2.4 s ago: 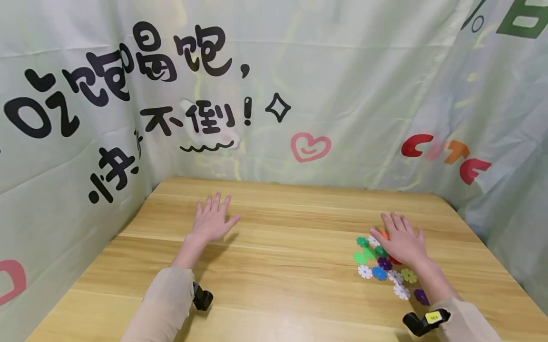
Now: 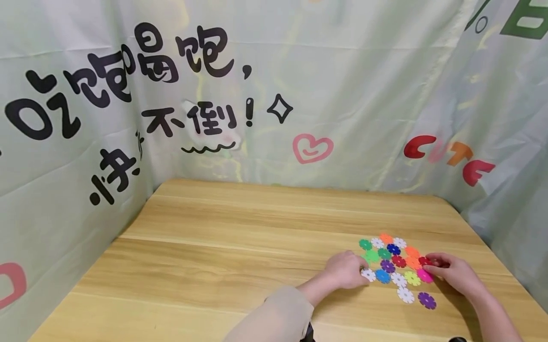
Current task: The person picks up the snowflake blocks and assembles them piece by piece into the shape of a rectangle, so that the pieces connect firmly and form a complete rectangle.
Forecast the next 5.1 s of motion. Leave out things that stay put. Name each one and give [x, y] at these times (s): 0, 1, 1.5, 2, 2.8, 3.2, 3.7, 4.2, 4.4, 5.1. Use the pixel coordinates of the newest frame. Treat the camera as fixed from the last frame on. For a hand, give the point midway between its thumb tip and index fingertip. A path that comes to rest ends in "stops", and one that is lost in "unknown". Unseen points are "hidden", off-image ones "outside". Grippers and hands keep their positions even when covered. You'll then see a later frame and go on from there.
white snowflake block: [368, 275] [365, 277] [364, 277] [360, 272] [313, 242] [290, 224] [289, 224] [292, 226] stops
red snowflake block: [426, 262] [429, 264] [429, 265] [430, 259] [385, 237] [343, 230] [309, 223] [306, 227] stops
left hand: [376, 279] [370, 279] [368, 279] [364, 272] [320, 240] [297, 223] [293, 221] [296, 223] stops
right hand: [431, 261] [433, 265] [433, 265] [433, 259] [389, 236] [347, 229] [314, 223] [310, 227] stops

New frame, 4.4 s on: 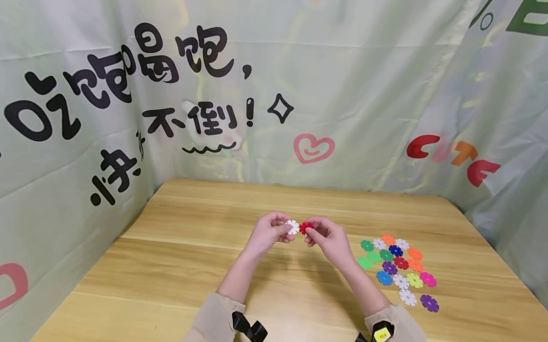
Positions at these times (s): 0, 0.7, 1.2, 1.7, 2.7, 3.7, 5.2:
dark green snowflake block: [366, 245] [366, 245] [366, 245] [366, 245] [366, 245] [367, 244] [351, 237]
right hand: [310, 228] [310, 231] [308, 235] [308, 231] [324, 223] [373, 242] [356, 239]

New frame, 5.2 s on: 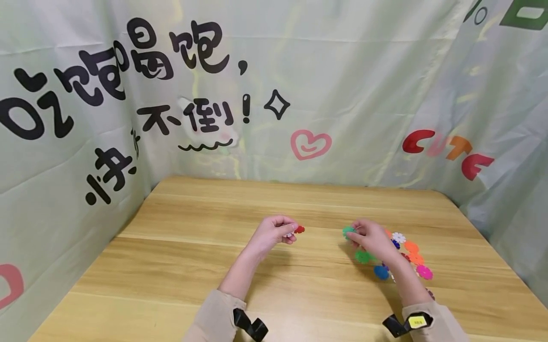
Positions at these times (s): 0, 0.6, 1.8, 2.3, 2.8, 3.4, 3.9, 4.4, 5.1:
dark green snowflake block: [348, 233] [322, 227] [310, 230] [312, 229] [310, 230] [308, 232] [307, 230] [305, 228] [304, 227]
right hand: [353, 234] [325, 227] [315, 228] [316, 227] [314, 230] [313, 231] [323, 224] [361, 216] [382, 238]

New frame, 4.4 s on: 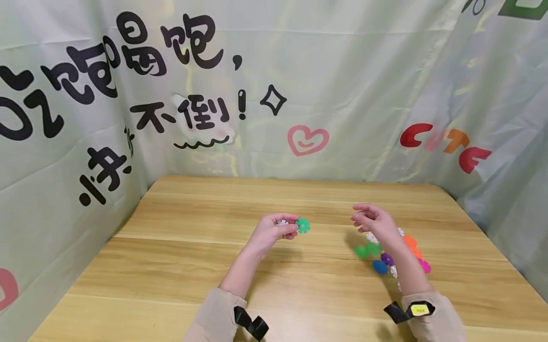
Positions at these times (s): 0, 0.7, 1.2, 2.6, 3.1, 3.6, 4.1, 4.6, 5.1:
white snowflake block: [372, 237] [372, 237] [373, 236] [351, 224] [333, 226] [323, 226] [318, 227] stops
right hand: [359, 212] [381, 233] [379, 240] [355, 220] [338, 223] [329, 224] [324, 228] [324, 234] [321, 233]

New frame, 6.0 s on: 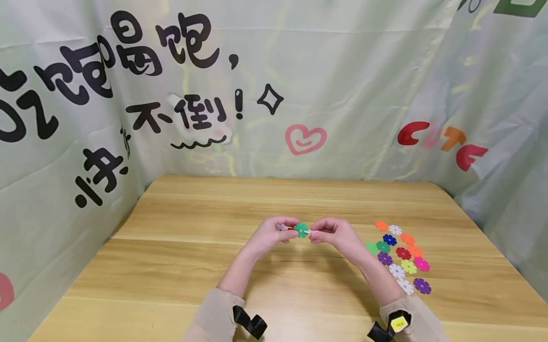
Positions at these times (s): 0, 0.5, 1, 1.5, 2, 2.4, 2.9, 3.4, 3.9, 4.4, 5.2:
light green snowflake block: [371, 248] [371, 248] [371, 248] [371, 248] [371, 248] [371, 248] [371, 248] [372, 245] [367, 234] [347, 229] [326, 226]
right hand: [316, 233] [313, 236] [313, 236] [322, 228] [358, 214] [376, 222] [376, 245] [376, 248] [371, 235] [352, 230] [328, 227]

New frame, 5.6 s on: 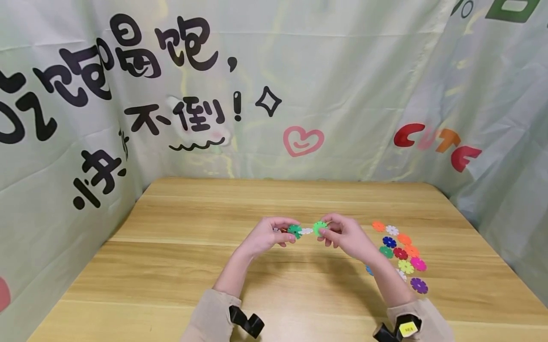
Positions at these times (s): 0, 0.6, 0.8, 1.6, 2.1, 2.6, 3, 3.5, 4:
white snowflake block: [276, 230] [277, 230] [277, 230] [277, 247] [274, 253] stops
red snowflake block: [284, 230] [285, 231] [285, 231] [284, 244] [281, 249] stops
light green snowflake block: [320, 228] [317, 227] [317, 226] [314, 228] [310, 231] stops
right hand: [324, 229] [323, 229] [322, 227] [319, 229] [314, 234] [315, 233] [323, 224] [356, 220] [361, 239]

